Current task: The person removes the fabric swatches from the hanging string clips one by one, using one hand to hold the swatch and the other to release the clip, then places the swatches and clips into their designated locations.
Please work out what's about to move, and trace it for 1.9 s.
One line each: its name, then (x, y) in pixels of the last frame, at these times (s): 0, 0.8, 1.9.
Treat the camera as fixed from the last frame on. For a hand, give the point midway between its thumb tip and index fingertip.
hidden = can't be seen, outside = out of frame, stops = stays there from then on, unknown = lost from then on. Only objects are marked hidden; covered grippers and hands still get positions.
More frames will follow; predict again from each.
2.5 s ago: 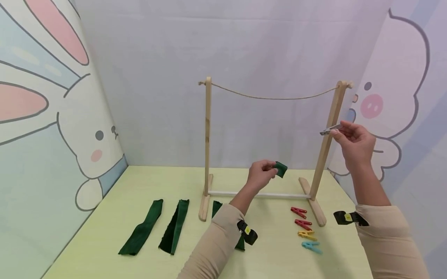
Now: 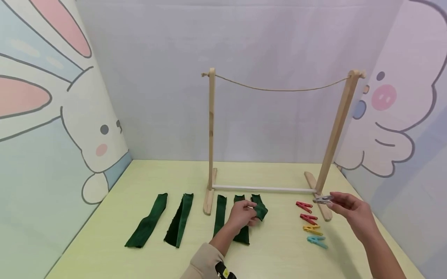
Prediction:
green fabric strip: (259, 207) (260, 214) (262, 217)
gray clothespin: (323, 200) (319, 230) (327, 252)
left hand: (258, 211) (259, 227) (253, 229)
right hand: (332, 201) (331, 233) (340, 257)

